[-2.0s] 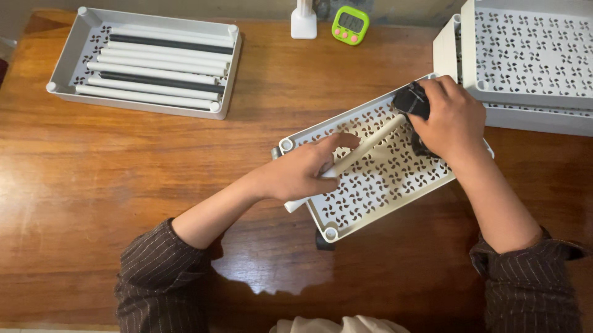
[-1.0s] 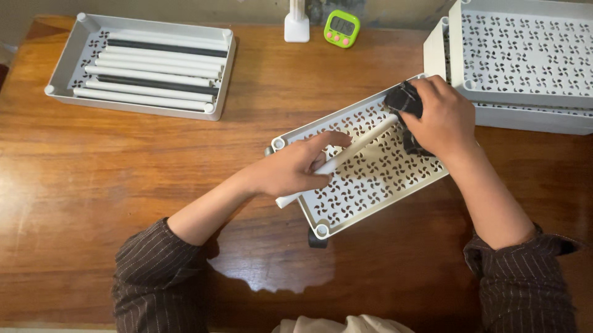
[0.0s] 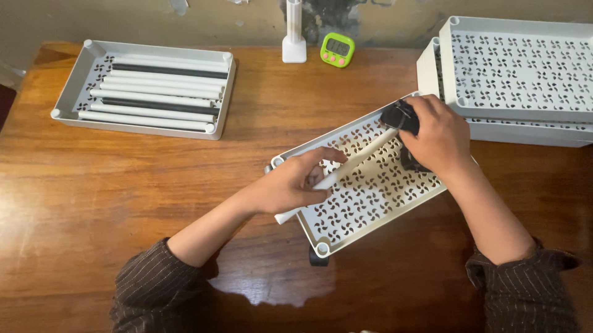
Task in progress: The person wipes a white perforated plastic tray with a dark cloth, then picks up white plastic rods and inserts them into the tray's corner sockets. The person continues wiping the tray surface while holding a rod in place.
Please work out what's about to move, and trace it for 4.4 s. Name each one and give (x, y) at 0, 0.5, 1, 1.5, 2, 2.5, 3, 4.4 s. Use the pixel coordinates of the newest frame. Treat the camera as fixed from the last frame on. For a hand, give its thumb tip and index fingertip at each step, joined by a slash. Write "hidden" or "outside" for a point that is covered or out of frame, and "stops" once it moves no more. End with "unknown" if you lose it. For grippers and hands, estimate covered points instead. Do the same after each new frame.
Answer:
white plastic rod: (347, 168) (334, 157) (346, 127) (354, 139) (363, 152) (369, 159) (367, 159) (381, 149)
dark checked cloth: (405, 128) (418, 142) (380, 149) (387, 143) (393, 146) (351, 180) (406, 136) (354, 180)
left hand: (325, 197)/(342, 160) (320, 179)/(333, 149) (321, 190)/(330, 135) (329, 196)/(335, 145) (328, 195)/(340, 157) (329, 190)/(330, 152) (334, 188)/(335, 169) (331, 204)/(332, 190)
right hand: (402, 125)/(407, 101) (405, 154)/(412, 111) (368, 153)/(373, 124) (384, 143)/(377, 112) (374, 147)/(385, 120) (346, 184)/(346, 156) (406, 142)/(410, 108) (358, 194)/(350, 162)

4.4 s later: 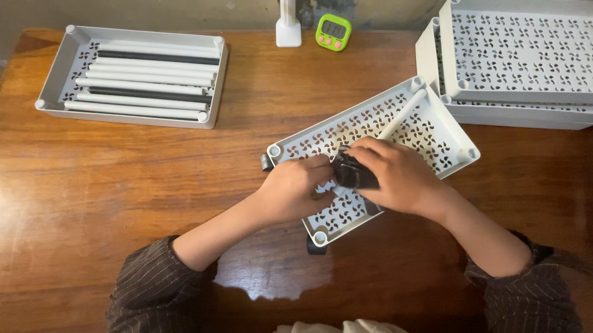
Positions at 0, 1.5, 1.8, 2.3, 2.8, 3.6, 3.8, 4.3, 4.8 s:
dark checked cloth: (354, 172) (355, 198) (396, 152) (351, 182) (422, 120) (421, 118) (376, 158) (415, 116) (373, 147)
left hand: (331, 197)/(331, 182) (327, 197)/(316, 153) (331, 195)/(317, 155) (325, 194)/(321, 153) (329, 190)/(329, 156) (331, 192)/(340, 181) (328, 183)/(325, 180) (320, 174)/(328, 164) (322, 177)/(328, 165)
right hand: (358, 186)/(350, 153) (367, 210)/(342, 190) (391, 158)/(377, 136) (361, 197)/(346, 167) (409, 125)/(413, 104) (411, 121)/(421, 92) (378, 173)/(364, 140) (409, 119)/(423, 89) (369, 152)/(369, 118)

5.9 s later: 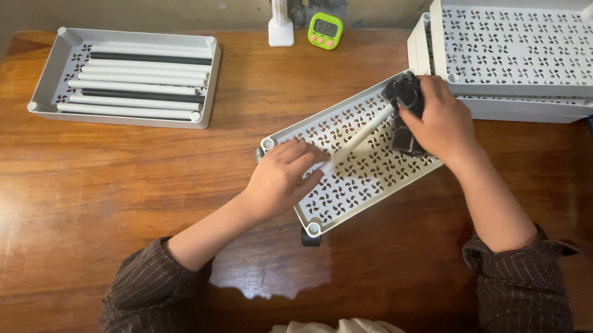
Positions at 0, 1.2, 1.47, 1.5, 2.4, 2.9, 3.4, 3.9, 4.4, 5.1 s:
white plastic rod: (370, 128) (367, 127) (363, 123) (363, 123) (369, 130) (369, 129) (360, 122) (354, 117) (352, 119) (356, 115)
dark checked cloth: (406, 106) (400, 111) (370, 149) (366, 156) (407, 106) (413, 110) (374, 132) (353, 149) (398, 111) (400, 108)
left hand: (320, 172)/(326, 161) (320, 167)/(320, 148) (315, 160)/(322, 140) (315, 159)/(322, 139) (320, 182)/(338, 170) (316, 180)/(330, 175) (312, 168)/(322, 160) (304, 161)/(318, 151) (300, 155)/(313, 148) (302, 161)/(316, 150)
right hand: (402, 107)/(419, 84) (391, 109)/(401, 90) (364, 155)/(364, 125) (360, 165)/(357, 134) (398, 100)/(408, 91) (400, 105)/(407, 91) (370, 139)/(373, 113) (362, 158)/(352, 126) (393, 113)/(399, 90) (398, 110)/(402, 82)

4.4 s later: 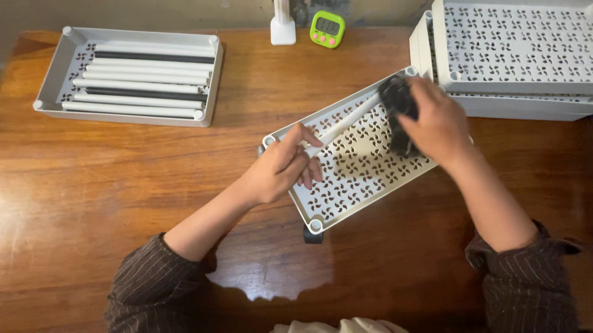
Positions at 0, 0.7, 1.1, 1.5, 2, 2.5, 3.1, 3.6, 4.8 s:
dark checked cloth: (399, 109) (402, 106) (352, 155) (395, 113) (366, 143) (401, 107) (392, 111) (354, 161) (407, 107)
left hand: (303, 153)/(315, 146) (304, 158)/(318, 147) (302, 162)/(321, 154) (304, 158)/(322, 148) (314, 155)/(318, 142) (316, 154)/(312, 143) (324, 168)/(315, 151) (326, 175)/(323, 129) (325, 181)/(324, 155)
right hand: (395, 111)/(400, 89) (399, 109)/(403, 81) (350, 157)/(339, 137) (382, 116)/(380, 89) (357, 145)/(346, 119) (393, 107)/(394, 78) (378, 112)/(378, 87) (346, 166)/(334, 143) (394, 105)/(398, 84)

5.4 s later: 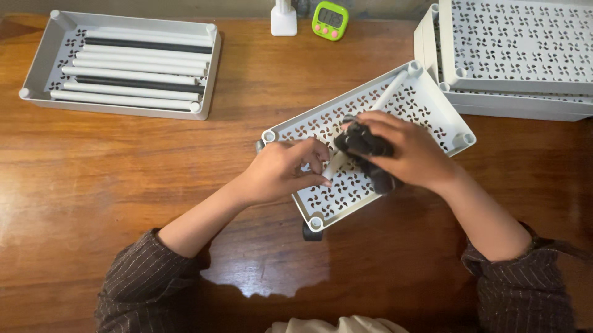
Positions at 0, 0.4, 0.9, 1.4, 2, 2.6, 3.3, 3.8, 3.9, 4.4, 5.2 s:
white plastic rod: (366, 125) (364, 122) (362, 119) (363, 118) (365, 124) (364, 125) (355, 115) (351, 113) (350, 113) (353, 116) (287, 93)
dark checked cloth: (367, 151) (397, 114) (367, 147) (395, 118) (393, 114) (402, 103) (401, 103) (384, 118) (371, 134) (371, 131) (382, 122)
left hand: (326, 184)/(322, 161) (327, 175)/(325, 149) (326, 169)/(312, 144) (328, 171)/(319, 154) (332, 185)/(318, 177) (329, 179)/(317, 171) (321, 157)/(321, 134) (319, 150)/(316, 128) (319, 153)/(315, 131) (322, 156)/(318, 129) (252, 86)/(261, 75)
right hand: (354, 154)/(351, 131) (384, 115)/(386, 88) (365, 148)/(355, 122) (387, 120)/(384, 93) (382, 107)/(382, 89) (396, 90)/(407, 82) (397, 91)/(407, 79) (380, 124)/(378, 87) (358, 139)/(356, 107) (368, 138)/(359, 107) (375, 119)/(372, 90)

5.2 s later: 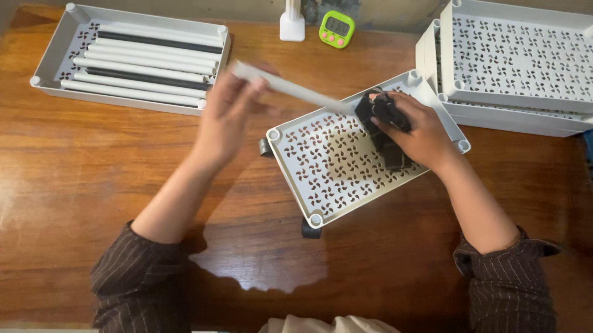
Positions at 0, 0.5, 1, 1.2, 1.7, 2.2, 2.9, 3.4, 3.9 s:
white plastic rod: (295, 91) (190, 76) (228, 55) (273, 54) (270, 55) stops
left hand: (261, 81)/(270, 72) (111, 41)/(147, 40) (255, 78)/(266, 83) (282, 103)/(284, 109) (286, 107)/(283, 111) (291, 107)/(280, 120) (296, 109)/(276, 121) (296, 108)/(275, 127) (299, 107)/(286, 116)

